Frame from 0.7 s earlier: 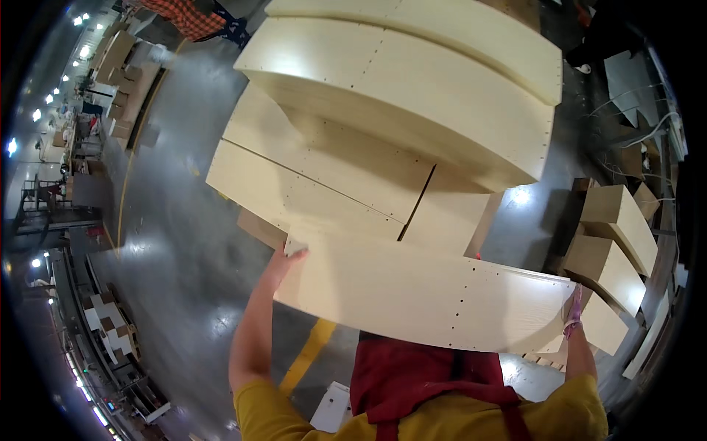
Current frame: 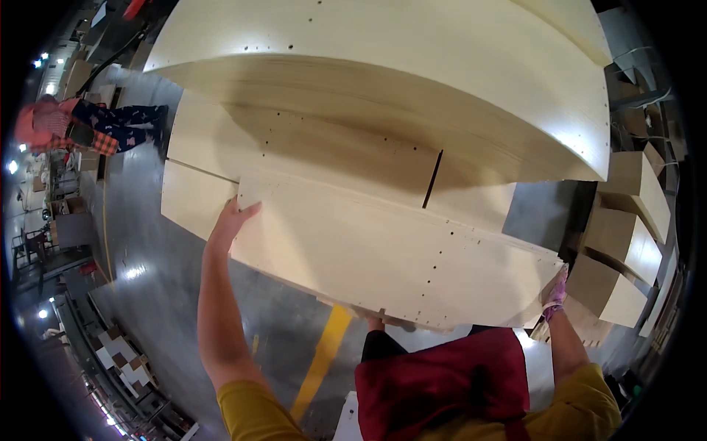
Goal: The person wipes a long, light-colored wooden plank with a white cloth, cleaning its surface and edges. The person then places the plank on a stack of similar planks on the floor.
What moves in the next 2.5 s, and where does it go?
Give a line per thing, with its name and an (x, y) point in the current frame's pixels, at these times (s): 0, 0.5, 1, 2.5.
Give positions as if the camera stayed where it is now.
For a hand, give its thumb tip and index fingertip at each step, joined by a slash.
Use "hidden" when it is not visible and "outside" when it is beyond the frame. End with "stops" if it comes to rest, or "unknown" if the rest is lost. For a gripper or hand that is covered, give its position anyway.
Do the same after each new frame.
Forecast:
long light wooden plank with drilled holes: (398, 262) (394, 265) (403, 263) (426, 266)
long light wooden plank with drilled holes: (403, 39) (403, 39) (403, 39) (465, 134)
left hand: (258, 205)/(250, 194) (259, 215)/(255, 214) (262, 209)/(257, 208) (203, 87)/(193, 95)
right hand: (565, 270)/(563, 262) (556, 279)/(551, 275) (553, 283)/(554, 277) (640, 230)/(635, 224)

